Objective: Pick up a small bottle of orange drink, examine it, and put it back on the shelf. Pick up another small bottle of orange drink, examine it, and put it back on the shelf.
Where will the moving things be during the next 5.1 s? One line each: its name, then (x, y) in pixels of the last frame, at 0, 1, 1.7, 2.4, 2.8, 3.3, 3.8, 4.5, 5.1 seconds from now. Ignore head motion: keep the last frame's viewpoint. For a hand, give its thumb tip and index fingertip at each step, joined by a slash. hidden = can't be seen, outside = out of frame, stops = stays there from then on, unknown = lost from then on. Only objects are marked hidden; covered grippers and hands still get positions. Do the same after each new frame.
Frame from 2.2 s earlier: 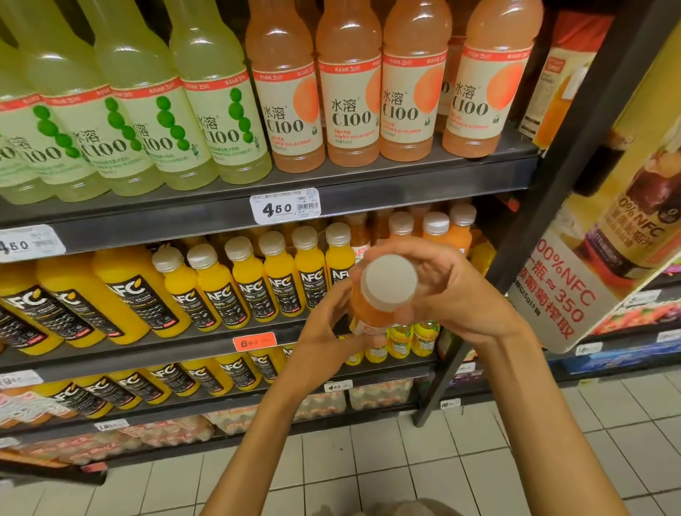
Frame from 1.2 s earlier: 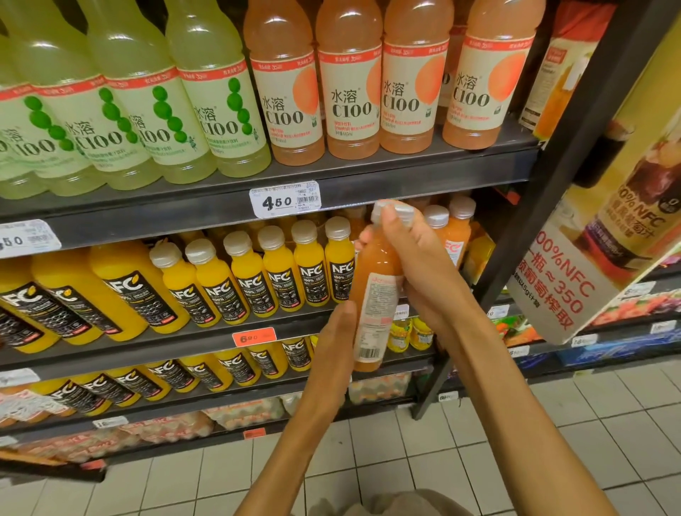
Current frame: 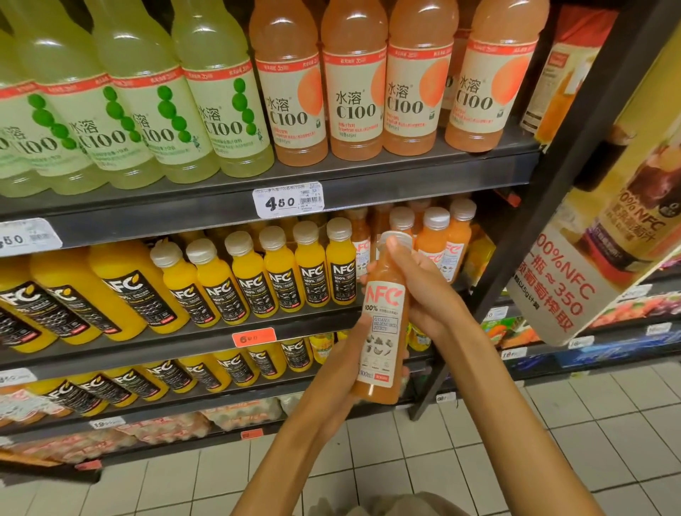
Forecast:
small orange NFC juice bottle with white label: (384, 322) (377, 273) (370, 256) stops
small orange NFC juice bottle with white label: (401, 225) (401, 225) (399, 237) (397, 248) (406, 269) (414, 293) (380, 300) (378, 300) (390, 301)
left hand: (370, 318)/(400, 324) (383, 298)/(372, 298) (379, 289)/(366, 289) (373, 302)/(377, 286) (394, 305)/(382, 281) (412, 326)/(410, 306) (357, 292)/(409, 335) (363, 283)/(403, 326) (366, 291)/(419, 329)
right hand: (382, 241)/(368, 254) (375, 272)/(375, 238) (374, 243)/(377, 233) (387, 238)/(403, 229) (401, 250)/(410, 229) (431, 215)/(408, 210) (426, 206)/(381, 217) (401, 202)/(366, 225) (416, 188)/(384, 215)

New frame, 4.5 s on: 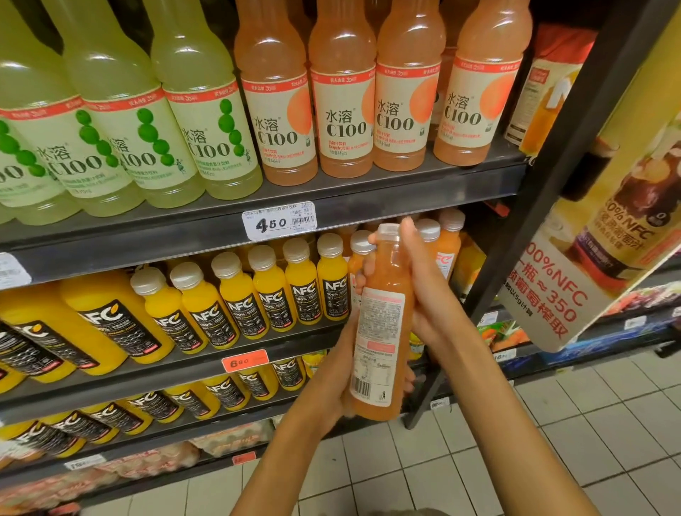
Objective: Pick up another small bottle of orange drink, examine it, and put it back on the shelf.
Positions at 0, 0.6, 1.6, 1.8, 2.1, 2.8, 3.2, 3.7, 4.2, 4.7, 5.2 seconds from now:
small orange NFC juice bottle with white label: (382, 325) (396, 326) (401, 333) (408, 331) (390, 316) (399, 309) (415, 314) (408, 319) (408, 314) (408, 312) (409, 329)
left hand: (361, 303)/(403, 343) (365, 312)/(421, 348) (392, 333)/(413, 331) (386, 326)/(409, 324) (386, 325)/(394, 309) (400, 349)/(388, 278) (408, 332)/(406, 312) (372, 318)/(408, 325) (376, 318)/(405, 333) (376, 316)/(415, 325) (386, 316)/(445, 335)
right hand: (398, 221)/(363, 244) (413, 206)/(380, 234) (394, 267)/(375, 286) (401, 235)/(384, 255) (399, 224)/(373, 240) (430, 316)/(402, 259) (432, 219)/(408, 228) (428, 214)/(395, 229) (416, 222)/(391, 230) (412, 224)/(391, 223) (403, 239)/(380, 254)

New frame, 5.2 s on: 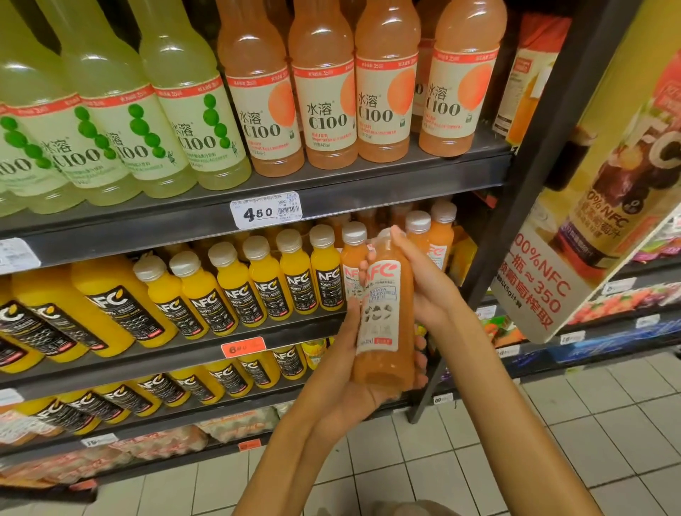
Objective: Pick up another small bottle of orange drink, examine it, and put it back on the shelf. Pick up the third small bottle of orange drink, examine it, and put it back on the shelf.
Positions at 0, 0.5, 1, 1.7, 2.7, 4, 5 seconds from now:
small orange NFC juice bottle with white label: (385, 314) (386, 318) (384, 282) (378, 288) (371, 310) (397, 275) (385, 252)
left hand: (362, 300)/(420, 320) (373, 308)/(405, 311) (396, 330)/(380, 289) (394, 360)/(385, 301) (351, 298)/(396, 324) (389, 290)/(395, 302) (389, 287)/(384, 286)
right hand: (385, 228)/(365, 243) (385, 246)/(365, 263) (406, 215)/(376, 220) (389, 251)/(353, 215) (377, 233)/(361, 221) (390, 268)/(396, 237) (383, 244)/(390, 229)

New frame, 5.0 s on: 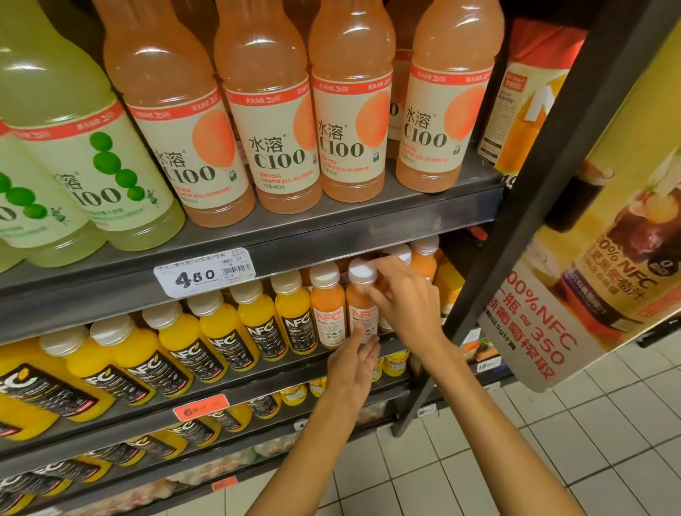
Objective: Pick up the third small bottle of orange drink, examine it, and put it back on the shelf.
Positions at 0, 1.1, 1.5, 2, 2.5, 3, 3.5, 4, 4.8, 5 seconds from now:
small orange NFC juice bottle with white label: (397, 256) (400, 336) (392, 379) (373, 383) (375, 387) (377, 401) (388, 407) (399, 415) (386, 388) (386, 424)
left hand: (367, 328)/(362, 325) (388, 350)/(380, 330) (382, 385)/(392, 364) (340, 363)/(393, 387) (339, 367)/(404, 409) (348, 378)/(420, 421) (367, 392)/(428, 414) (391, 428)/(421, 395) (388, 420)/(374, 365) (387, 415)/(372, 356)
right hand: (359, 285)/(366, 267) (396, 287)/(409, 259) (413, 278)/(391, 256) (411, 265)/(364, 259) (411, 262)/(360, 270) (392, 270)/(362, 274) (387, 277)/(368, 288) (387, 305)/(365, 328) (412, 401)/(363, 294) (401, 485)/(342, 389)

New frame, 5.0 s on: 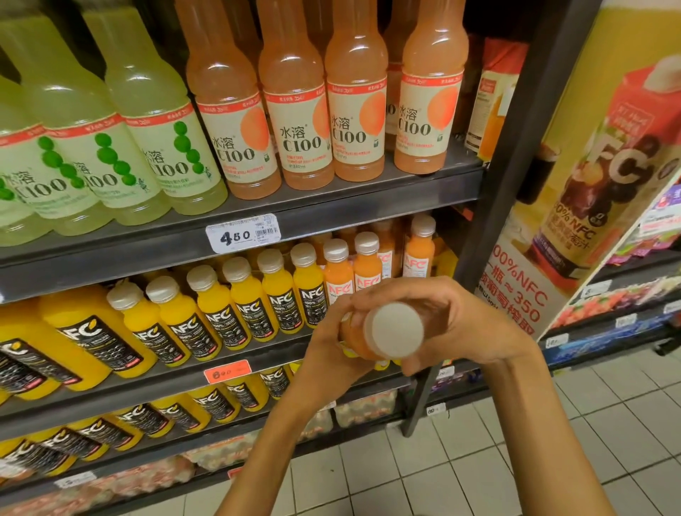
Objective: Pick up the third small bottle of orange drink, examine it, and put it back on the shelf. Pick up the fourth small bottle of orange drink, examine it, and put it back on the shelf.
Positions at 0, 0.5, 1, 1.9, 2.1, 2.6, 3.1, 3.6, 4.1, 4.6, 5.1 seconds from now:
small orange NFC juice bottle with white label: (379, 330) (369, 318) (376, 313) (385, 311) (396, 300) (407, 266) (402, 251) (397, 242) (395, 250) stops
small orange NFC juice bottle with white label: (418, 249) (418, 249) (418, 249) (418, 249) (418, 249) (418, 249) (418, 249) (418, 249) (421, 243) (423, 282) (406, 325)
left hand: (385, 354)/(373, 304) (380, 343)/(381, 323) (367, 314)/(382, 307) (362, 312)/(409, 333) (373, 308)/(405, 318) (392, 304)/(403, 316) (394, 298)/(401, 308) (397, 292)/(399, 301) (399, 313)/(397, 308) (395, 292)/(407, 291) (389, 321)/(413, 317)
right hand: (385, 348)/(345, 286) (376, 247)/(362, 241) (396, 230)/(375, 237) (400, 226)/(383, 226) (401, 229)/(393, 223) (395, 268)/(403, 243) (391, 265)/(406, 236) (403, 235)/(414, 234) (416, 242)/(436, 237) (422, 244)/(437, 227) (408, 241)/(394, 245)

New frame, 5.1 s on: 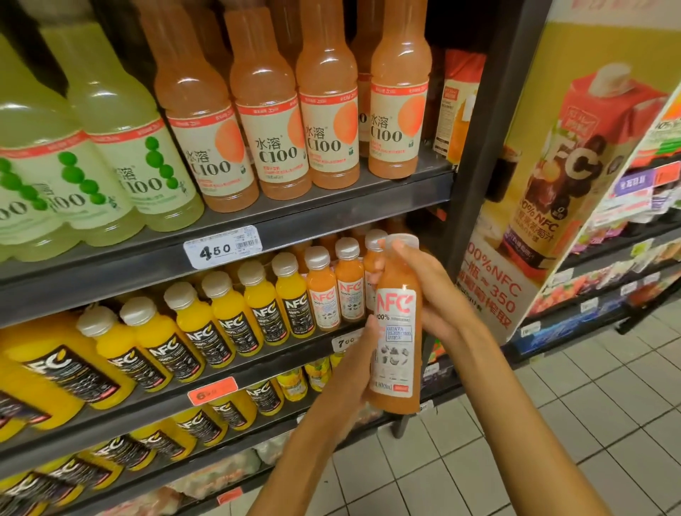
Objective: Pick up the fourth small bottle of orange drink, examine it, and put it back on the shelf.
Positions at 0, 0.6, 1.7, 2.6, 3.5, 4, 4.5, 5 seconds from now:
small orange NFC juice bottle with white label: (396, 326) (388, 329) (399, 324) (397, 333) (399, 300) (382, 307) (390, 310) (397, 305)
left hand: (377, 323)/(399, 318) (357, 319)/(387, 319) (363, 313)/(392, 311) (389, 333)/(418, 327) (393, 348)/(370, 297) (350, 321)/(374, 306) (364, 314)/(382, 303) (373, 307)/(397, 311)
right hand: (389, 243)/(375, 249) (387, 234)/(366, 263) (398, 208)/(376, 235) (380, 253)/(365, 274) (393, 286)/(361, 248) (393, 232)/(369, 218) (394, 230)/(373, 226) (403, 216)/(380, 226)

